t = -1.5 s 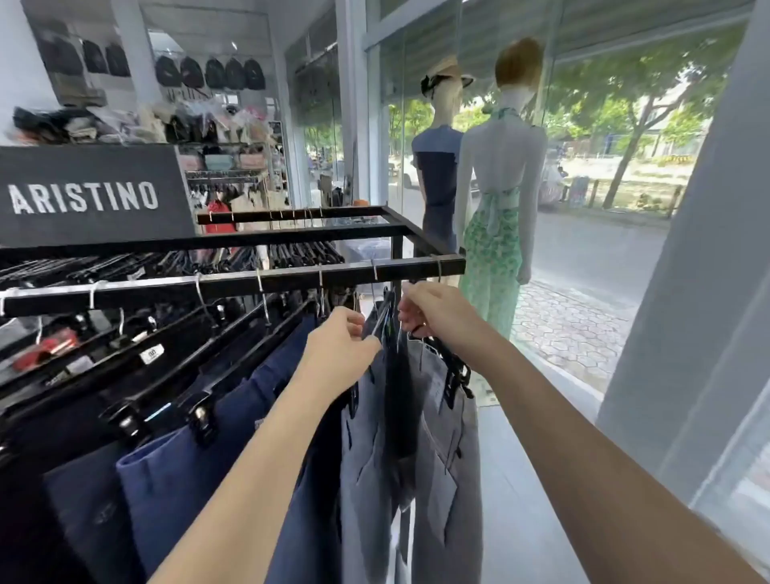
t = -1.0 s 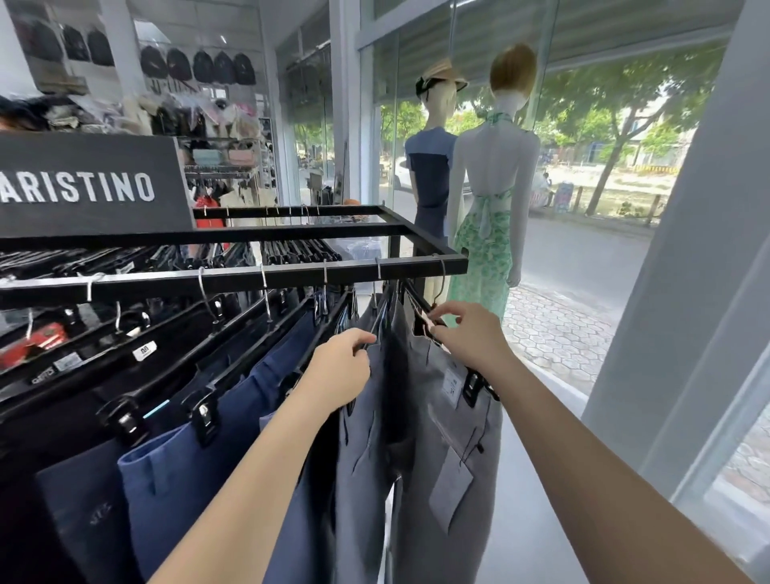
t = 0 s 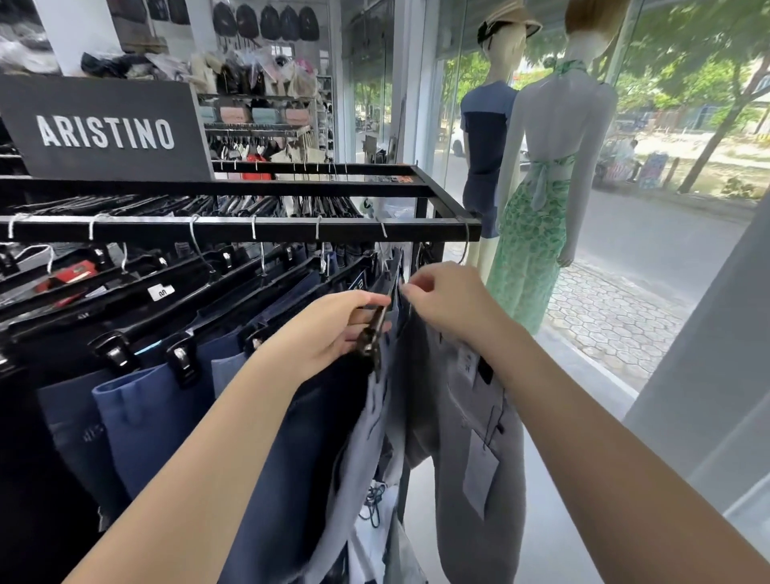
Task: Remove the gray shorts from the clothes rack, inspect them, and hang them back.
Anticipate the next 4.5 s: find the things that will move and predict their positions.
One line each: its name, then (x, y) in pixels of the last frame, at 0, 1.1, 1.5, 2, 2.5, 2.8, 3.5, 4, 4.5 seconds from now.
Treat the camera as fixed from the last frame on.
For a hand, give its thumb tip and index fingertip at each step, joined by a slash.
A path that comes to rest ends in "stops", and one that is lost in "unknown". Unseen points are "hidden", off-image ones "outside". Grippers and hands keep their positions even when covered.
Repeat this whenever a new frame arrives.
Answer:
gray shorts on hanger: (367, 446) (418, 423) (421, 428) (404, 441) (390, 502) (318, 558) outside outside (411, 508)
left hand: (372, 301)/(392, 305) (338, 309)/(347, 310) (372, 307)/(385, 311) (375, 314)/(391, 306) (387, 377)/(391, 374) (329, 429)/(336, 433) (290, 564)/(331, 539) (377, 428)/(392, 415) (425, 356)/(427, 369)
right hand: (409, 285)/(408, 295) (438, 285)/(430, 279) (431, 295)/(428, 288) (406, 309)/(405, 305) (368, 397)/(365, 379) (343, 466)/(334, 446) (401, 551)/(376, 526) (459, 499)/(448, 494) (427, 396)/(432, 397)

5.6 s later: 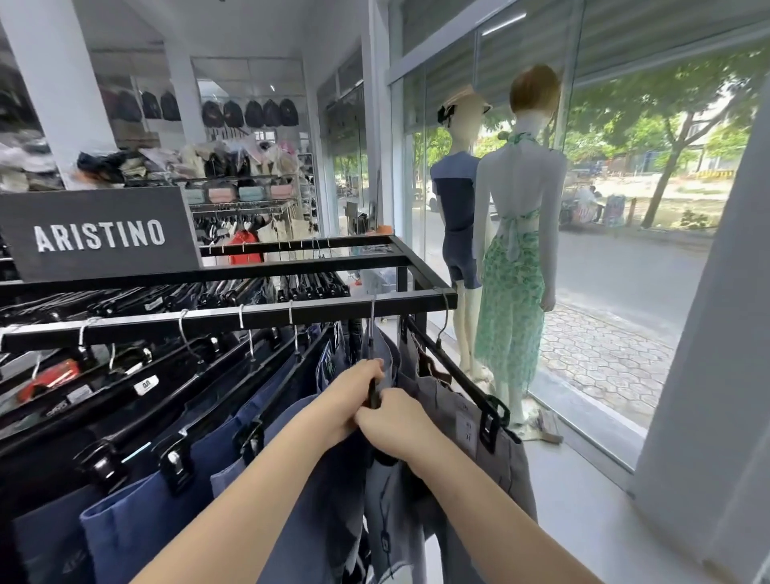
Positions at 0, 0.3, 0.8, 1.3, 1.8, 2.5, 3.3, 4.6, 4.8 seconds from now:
gray shorts on hanger: (395, 512) (383, 502) (387, 505) (413, 486) (380, 498) (372, 545) stops
light blue-gray shorts on hanger: (307, 506) (307, 506) (307, 506) (309, 500) (260, 508) (305, 529) (323, 498) outside outside
dark blue shorts on hanger: (150, 518) (150, 518) (150, 518) (150, 518) (150, 518) (150, 518) (171, 544) outside outside
left hand: (382, 377)/(392, 366) (374, 381)/(386, 366) (377, 383)/(387, 368) (371, 375)/(375, 387) (254, 410)/(282, 379) (299, 407)/(328, 377) (255, 423)/(273, 386) outside outside
right hand: (361, 411)/(363, 413) (344, 423)/(342, 418) (356, 417)/(351, 416) (384, 406)/(391, 387) (415, 393)/(417, 414) (305, 383)/(313, 378) (344, 377)/(320, 365) outside outside

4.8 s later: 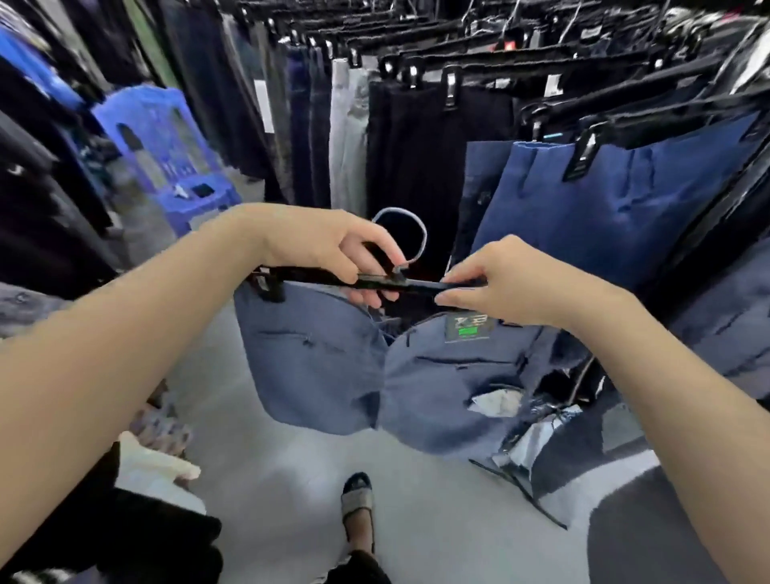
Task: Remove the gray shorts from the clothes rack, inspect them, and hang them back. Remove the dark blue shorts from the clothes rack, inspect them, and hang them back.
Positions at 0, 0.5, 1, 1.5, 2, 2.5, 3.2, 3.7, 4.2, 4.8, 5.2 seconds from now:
light blue-gray shorts on hanger: (391, 367) (344, 368) (288, 421) (288, 354) (392, 372) (526, 327) (654, 312) (656, 329) (666, 345) (675, 338) (674, 354)
dark blue shorts on hanger: (602, 211) (602, 211) (602, 211) (602, 211) (602, 211) (602, 211) (602, 211) (602, 211) (537, 189) (536, 193) (574, 252)
left hand: (353, 282)/(401, 274) (278, 286)/(294, 289) (290, 313)/(290, 295) (241, 296)/(281, 301) (353, 284)/(398, 292) (616, 240)/(636, 233) outside (746, 152)/outside (598, 132)/(676, 89) (617, 131)/(678, 92) (641, 139)/(690, 133)
right hand: (437, 295)/(444, 300) (346, 285)/(355, 307) (273, 336)/(276, 348) (335, 312)/(332, 286) (458, 282)/(476, 295) (651, 198)/(691, 182) outside outside outside outside (717, 131)/(728, 134)

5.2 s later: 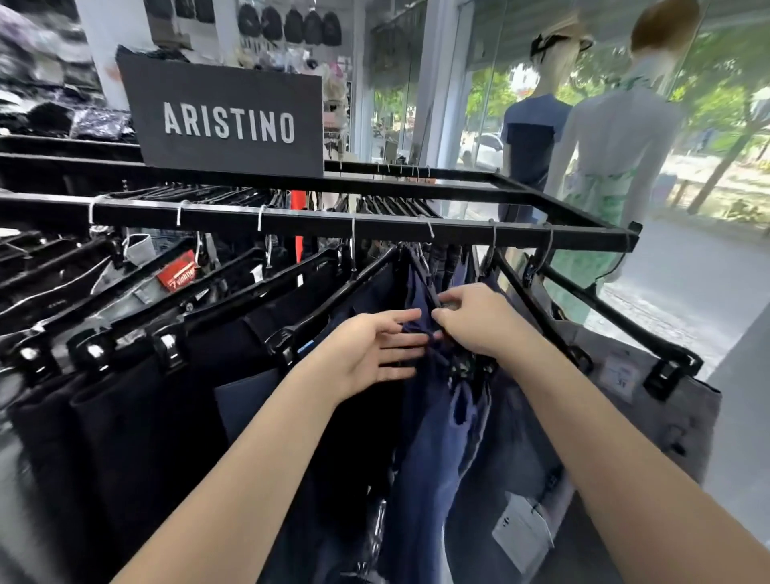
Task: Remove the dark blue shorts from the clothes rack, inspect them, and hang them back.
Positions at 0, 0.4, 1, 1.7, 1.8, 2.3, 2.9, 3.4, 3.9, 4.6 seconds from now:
dark blue shorts on hanger: (427, 458) (464, 449) (392, 451) (465, 438) (471, 427) (479, 473) outside outside outside outside
left hand: (397, 332)/(421, 316) (345, 323)/(353, 304) (429, 357)/(437, 348) (384, 317)/(379, 332) (387, 296)/(388, 315) (382, 379)/(389, 396) outside outside outside unknown
right hand: (437, 312)/(434, 305) (481, 314)/(464, 302) (420, 283)/(412, 319) (449, 304)/(439, 295) (451, 306)/(439, 295) (457, 323)/(449, 295) (361, 534)/(328, 508) outside outside outside

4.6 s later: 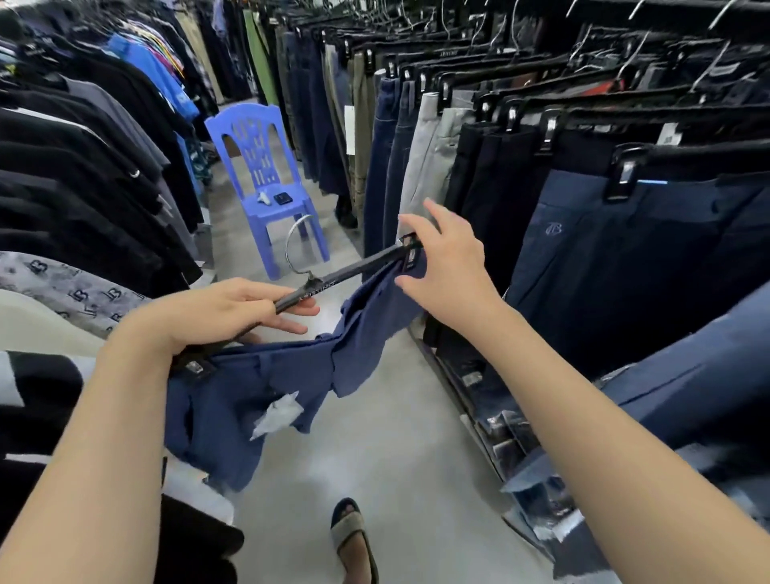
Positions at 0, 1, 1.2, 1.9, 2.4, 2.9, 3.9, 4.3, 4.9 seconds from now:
dark blue shorts on hanger: (295, 373) (500, 352) (531, 331) (654, 288) (652, 310) (618, 311) (717, 354) (712, 355) (715, 321)
navy-black shorts with logo on hanger: (626, 277) (626, 277) (626, 277) (626, 277) (626, 277) (586, 234) (563, 238) (562, 236) (603, 301)
left hand: (277, 312)/(316, 309) (502, 247)/(510, 254) (563, 219)/(564, 233) outside outside (673, 166)/(708, 138) (645, 143)/(679, 120) (648, 145)/(683, 126) (725, 197)/outside
right hand: (399, 279)/(400, 222) (615, 239)/(609, 232) (622, 225)/(642, 183) outside outside outside outside outside (751, 159)/outside

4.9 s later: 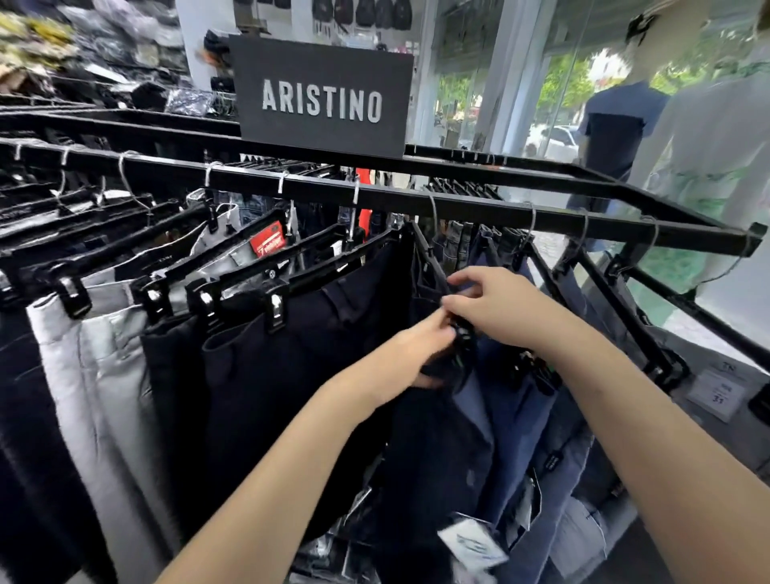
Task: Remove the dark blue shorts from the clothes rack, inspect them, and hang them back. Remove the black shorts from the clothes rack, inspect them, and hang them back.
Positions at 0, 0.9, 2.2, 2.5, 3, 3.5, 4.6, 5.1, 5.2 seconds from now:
dark blue shorts on hanger: (511, 421) (511, 421) (494, 434) (480, 436) (464, 438) stops
navy-black shorts with logo on hanger: (439, 452) (380, 448) (440, 373) (433, 452) outside outside (411, 420) (414, 431) (417, 436)
left hand: (447, 325)/(463, 301) (417, 295)/(423, 316) (372, 306)/(363, 328) (329, 375)/(345, 373) outside outside (400, 283)/(384, 309) (416, 290)/(410, 284) (364, 272)/(365, 251)
right hand: (442, 294)/(443, 278) (424, 301)/(408, 286) (477, 324)/(489, 333) (466, 326)/(469, 334) (317, 505)/(303, 487) outside (407, 250)/(421, 222) (432, 291)/(422, 283) (442, 290)/(427, 282)

